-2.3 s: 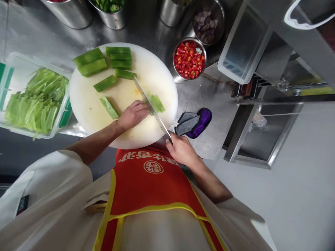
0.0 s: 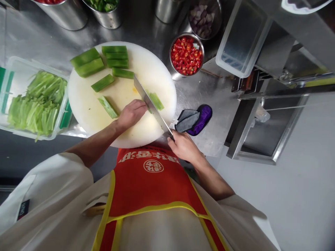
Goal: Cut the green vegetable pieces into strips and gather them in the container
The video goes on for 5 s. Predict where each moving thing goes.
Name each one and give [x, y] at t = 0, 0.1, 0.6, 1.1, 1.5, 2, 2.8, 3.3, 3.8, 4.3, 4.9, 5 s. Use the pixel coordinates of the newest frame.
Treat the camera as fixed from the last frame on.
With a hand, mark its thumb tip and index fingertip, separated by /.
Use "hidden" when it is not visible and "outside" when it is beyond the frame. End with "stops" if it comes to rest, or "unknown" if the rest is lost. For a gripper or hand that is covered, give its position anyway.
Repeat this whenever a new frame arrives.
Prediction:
steel cleaver with black handle: [151, 105] [151, 106] [151, 109] [151, 101] [152, 103] [147, 116] [159, 140] [163, 141] [167, 140] [167, 140] stops
left hand: [146, 110]/[149, 110] [146, 110]/[149, 110] [146, 111]/[150, 110] [147, 110]/[149, 108] [135, 104]/[136, 100] [145, 110]/[150, 105] [144, 105]/[155, 97] [147, 102]/[153, 98] unknown
right hand: [169, 137]/[167, 137] [169, 137]/[168, 138] [170, 139]/[167, 138] [167, 135]/[163, 130] [168, 145]/[160, 127] [158, 144]/[148, 132] [180, 174]/[169, 156] [184, 176]/[173, 159] [184, 177]/[175, 159] [184, 177]/[176, 159] [183, 175]/[176, 158] [183, 174]/[176, 158]

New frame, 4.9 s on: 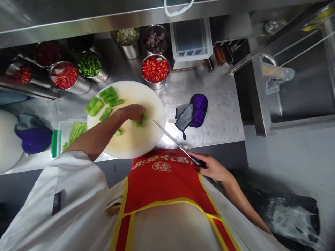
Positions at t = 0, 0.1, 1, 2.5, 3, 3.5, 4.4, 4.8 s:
steel cleaver with black handle: [172, 139] [172, 139] [172, 128] [151, 118] [153, 113] [150, 114] [153, 109] [150, 109]
bunch of green vegetable slices: [143, 116] [143, 115] [143, 107] [141, 105] [139, 103] [140, 111] [145, 110] [147, 109]
left hand: [139, 121]/[141, 117] [139, 119]/[140, 115] [138, 110]/[140, 102] [134, 109]/[137, 105] [139, 108]/[137, 106] [143, 111]/[141, 109] [144, 111]/[147, 111] [145, 112]/[147, 111]
right hand: [197, 168]/[185, 154] [197, 168]/[184, 154] [190, 162]/[181, 143] [159, 150]/[155, 133] [168, 144]/[159, 133] [171, 141]/[160, 131] [174, 131]/[168, 127] [170, 129]/[169, 129]

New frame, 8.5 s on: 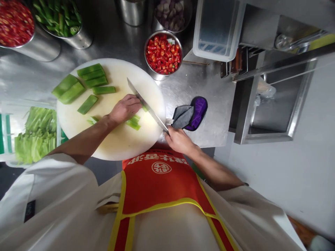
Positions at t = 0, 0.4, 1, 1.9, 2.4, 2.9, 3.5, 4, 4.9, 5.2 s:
steel cleaver with black handle: [147, 106] [145, 105] [145, 105] [152, 108] [147, 108] [144, 115] [143, 114] [142, 115] [137, 118] [136, 118]
bunch of green vegetable slices: [144, 108] [143, 108] [143, 108] [141, 103] [141, 100] [141, 103] stops
left hand: [140, 108]/[142, 108] [140, 108]/[141, 108] [140, 108]/[141, 109] [138, 107]/[141, 107] [138, 106]/[141, 107] [122, 109]/[121, 107] [140, 128]/[124, 115] [132, 125]/[131, 116] [132, 123]/[136, 119] [132, 123]/[137, 119]

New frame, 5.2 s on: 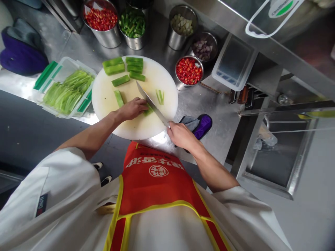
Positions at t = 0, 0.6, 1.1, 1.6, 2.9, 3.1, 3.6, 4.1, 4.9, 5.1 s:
steel cleaver with black handle: [152, 105] [150, 105] [148, 104] [148, 105] [143, 103] [140, 104] [140, 102] [144, 103] [158, 105] [150, 105]
left hand: [145, 110]/[150, 110] [144, 111]/[148, 111] [144, 111]/[147, 111] [144, 112]/[147, 112] [142, 113]/[145, 113] [142, 114]/[145, 113] [142, 113]/[144, 114] [142, 112]/[143, 113] [154, 102]/[149, 101] [155, 100]/[152, 99]
right hand: [167, 128]/[168, 129] [167, 129]/[167, 130] [165, 129]/[165, 130] [164, 129]/[164, 130] [159, 128]/[159, 129] [158, 128]/[158, 129] [157, 127]/[157, 128] [159, 124]/[158, 126] [165, 133]/[158, 120] [160, 134]/[152, 121]

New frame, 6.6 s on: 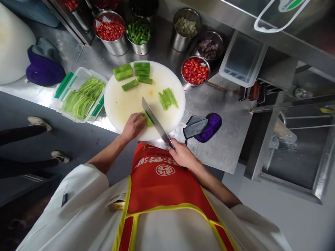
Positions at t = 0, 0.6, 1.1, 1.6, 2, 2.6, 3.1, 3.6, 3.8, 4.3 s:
steel cleaver with black handle: [155, 122] [158, 121] [152, 122] [151, 123] [147, 116] [150, 117] [148, 115] [149, 115] [154, 122] [149, 115]
left hand: [145, 123]/[147, 118] [149, 125]/[151, 121] [149, 124]/[150, 122] stops
right hand: [169, 147]/[166, 145] [171, 146]/[168, 141] [170, 151]/[166, 144] [171, 153]/[168, 146] [165, 145]/[163, 141] [168, 147]/[166, 143] [165, 143]/[163, 139] [167, 146]/[166, 144] [170, 149]/[168, 146] [167, 144]/[165, 142]

